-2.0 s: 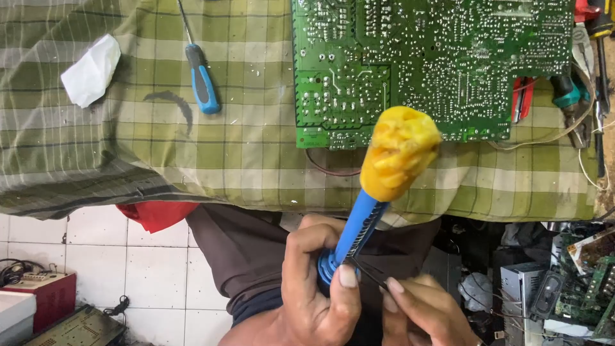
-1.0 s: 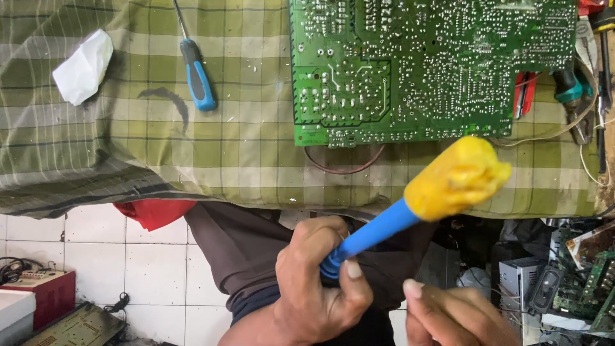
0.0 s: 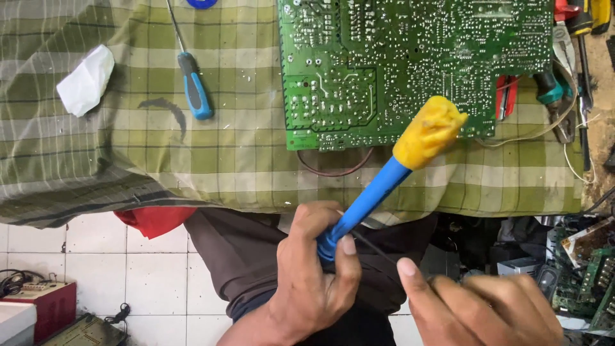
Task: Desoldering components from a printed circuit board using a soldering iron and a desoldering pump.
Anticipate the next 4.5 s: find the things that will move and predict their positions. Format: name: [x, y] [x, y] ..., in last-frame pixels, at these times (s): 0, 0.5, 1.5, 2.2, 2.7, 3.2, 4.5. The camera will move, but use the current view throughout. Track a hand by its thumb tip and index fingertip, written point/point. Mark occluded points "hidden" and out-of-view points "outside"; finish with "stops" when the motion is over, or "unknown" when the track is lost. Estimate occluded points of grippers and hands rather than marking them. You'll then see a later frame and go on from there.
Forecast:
blue desoldering pump with yellow cap: [333, 240] [347, 240] [410, 248] [426, 281] [407, 260] [373, 252] [342, 259]
thin black screwdriver: [389, 258] [481, 241] [576, 201] [540, 243] [496, 229] [471, 262] [407, 270]
left hand: [346, 238]/[337, 219] [363, 240]/[352, 226] [427, 278]/[408, 214] [412, 269]/[436, 267] [424, 263]/[408, 246] [383, 252]/[376, 236] [362, 263]/[351, 240]
right hand: [425, 277]/[406, 266] [476, 258]/[485, 242] [516, 210]/[521, 205] [495, 254]/[472, 220] [451, 239]/[442, 203] [456, 284]/[458, 234] [432, 305]/[429, 264]

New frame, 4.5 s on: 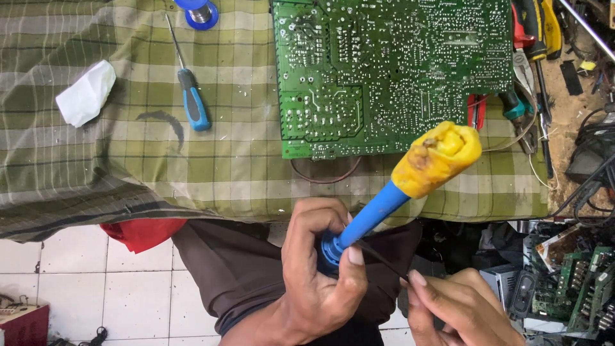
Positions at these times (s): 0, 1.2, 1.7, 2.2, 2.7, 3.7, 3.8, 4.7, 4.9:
blue desoldering pump with yellow cap: [336, 248] [326, 255] [316, 261] [311, 258] [315, 255] [324, 238] [329, 234] [371, 260] [370, 263]
thin black screwdriver: [394, 269] [385, 279] [381, 277] [376, 278] [380, 281] [382, 259] [392, 250] [435, 213] [442, 211]
left hand: [354, 249]/[344, 232] [329, 253]/[329, 239] [324, 263]/[320, 247] [326, 262]/[317, 248] [329, 260]/[315, 243] [337, 235]/[331, 223] [342, 229]/[336, 220] [364, 252]/[363, 249] [367, 258]/[363, 256]
right hand: [418, 301]/[413, 261] [413, 293]/[411, 268] [410, 302]/[388, 269] [396, 290]/[376, 273] [396, 302]/[391, 259] [411, 269]/[405, 266] [442, 289]/[414, 258] [397, 232]/[391, 220] [398, 235]/[399, 218]

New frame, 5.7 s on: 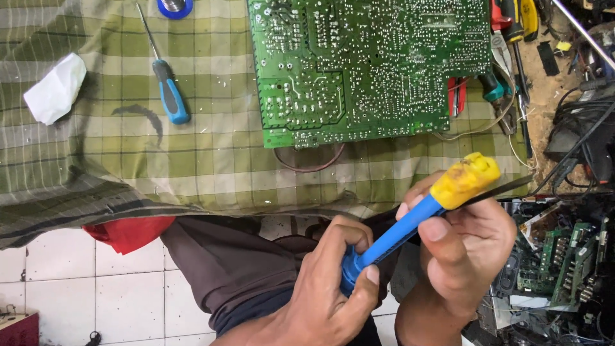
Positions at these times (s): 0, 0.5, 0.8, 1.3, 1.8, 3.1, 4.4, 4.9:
blue desoldering pump with yellow cap: [357, 265] [354, 262] [358, 251] [361, 236] [351, 256] [306, 304] [291, 222] [159, 145]
thin black screwdriver: [485, 194] [455, 195] [475, 183] [499, 185] [523, 192] [353, 296] [471, 218] hidden
left hand: [372, 267]/[363, 253] [363, 259]/[359, 254] [371, 258]/[363, 237] [374, 263]/[360, 229] [334, 279]/[345, 234] [297, 272]/[270, 301] [300, 257]/[272, 239] [89, 175]/[223, 192]
right hand: [428, 221]/[419, 205] [404, 204]/[405, 186] [428, 189]/[425, 174] [459, 187]/[447, 183] [527, 218]/[497, 186] [342, 329]/[321, 292] [480, 197]/[490, 162] [473, 127]/[505, 96]

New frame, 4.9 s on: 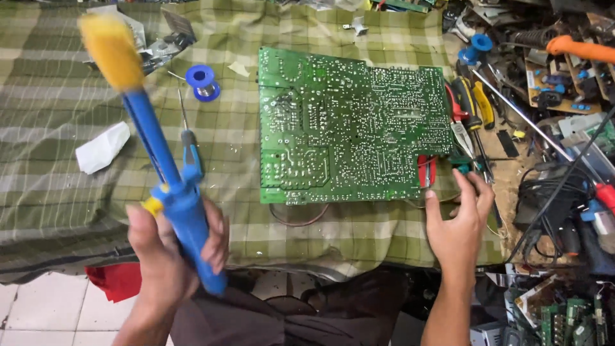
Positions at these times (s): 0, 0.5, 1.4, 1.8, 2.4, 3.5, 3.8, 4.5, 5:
blue desoldering pump with yellow cap: [177, 194] outside [248, 1] [283, 12] [284, 26] [285, 38] [289, 41] [293, 49] [300, 52]
orange-handled soldering iron: [561, 46] [561, 46] [543, 40] [488, 104] [382, 226] [368, 232] [358, 232] [354, 237] [351, 238]
left hand: [130, 210]/[216, 233] outside/[302, 29] outside/[284, 44] [272, 11]/[311, 52] [271, 33]/[311, 59] [274, 37]/[307, 60] [277, 40]/[309, 62] [279, 46]/[311, 66] [285, 48]/[317, 73]
right hand: [429, 196]/[451, 173] [444, 193]/[459, 178] [573, 52]/[559, 50] [545, 175]/[527, 150] [397, 250]/[408, 257] [380, 257]/[389, 267] [368, 259]/[375, 267] [360, 261]/[366, 268] [357, 262]/[364, 270]

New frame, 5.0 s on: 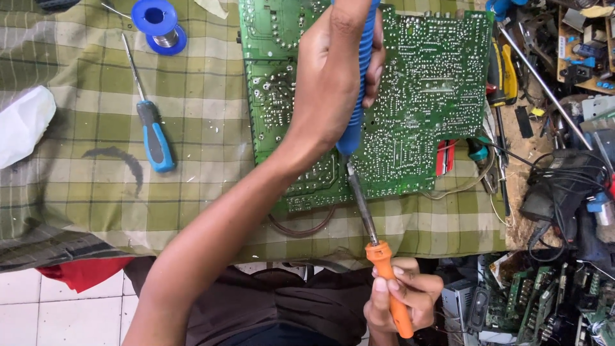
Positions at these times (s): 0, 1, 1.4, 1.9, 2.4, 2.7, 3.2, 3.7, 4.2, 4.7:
blue desoldering pump with yellow cap: [367, 10] [370, 14] [377, 2] hidden outside outside outside outside [353, 313] outside
orange-handled soldering iron: [379, 254] [379, 253] [394, 259] [556, 307] [534, 330] outside [478, 333] [407, 343] [581, 342] [456, 306]
left hand: [355, 6]/[378, 46] [366, 23]/[381, 57] [376, 33]/[391, 63] unknown
right hand: [384, 282]/[391, 289] [383, 281]/[389, 288] [405, 291]/[415, 297] outside outside outside outside outside outside outside/[474, 334]

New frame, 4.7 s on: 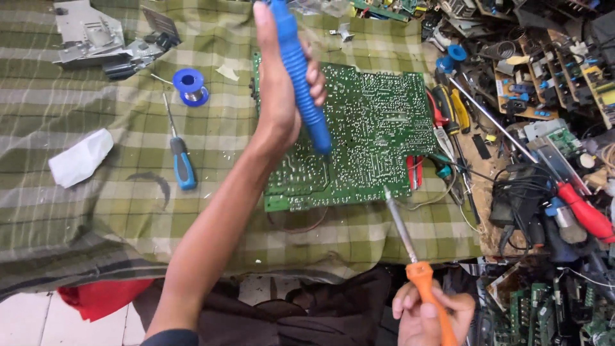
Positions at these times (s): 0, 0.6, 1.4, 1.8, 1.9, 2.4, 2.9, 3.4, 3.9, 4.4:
blue desoldering pump with yellow cap: [283, 17] [268, 37] [284, 59] [283, 65] [283, 65] [287, 65] [287, 66] [286, 70] [170, 92] [331, 336]
orange-handled soldering iron: [420, 274] [375, 237] [367, 243] [358, 245] [356, 245] [359, 246] [357, 245] [357, 245] [466, 283] [466, 282]
left hand: [262, 28]/[309, 61] [257, 48]/[297, 75] [271, 62]/[304, 83] [268, 68]/[305, 83] [268, 68]/[305, 84] [274, 70]/[308, 87] [272, 75]/[309, 93] [277, 81]/[310, 96] [243, 121]/[218, 134] [295, 315]/[298, 320]
right hand: [430, 311]/[437, 297] [387, 258]/[396, 257] [376, 262]/[384, 263] [361, 267]/[368, 266] [359, 268]/[367, 270] [361, 268]/[368, 270] [358, 266]/[366, 269] [360, 268]/[367, 270] [468, 314]/[467, 305] outside/[477, 320]

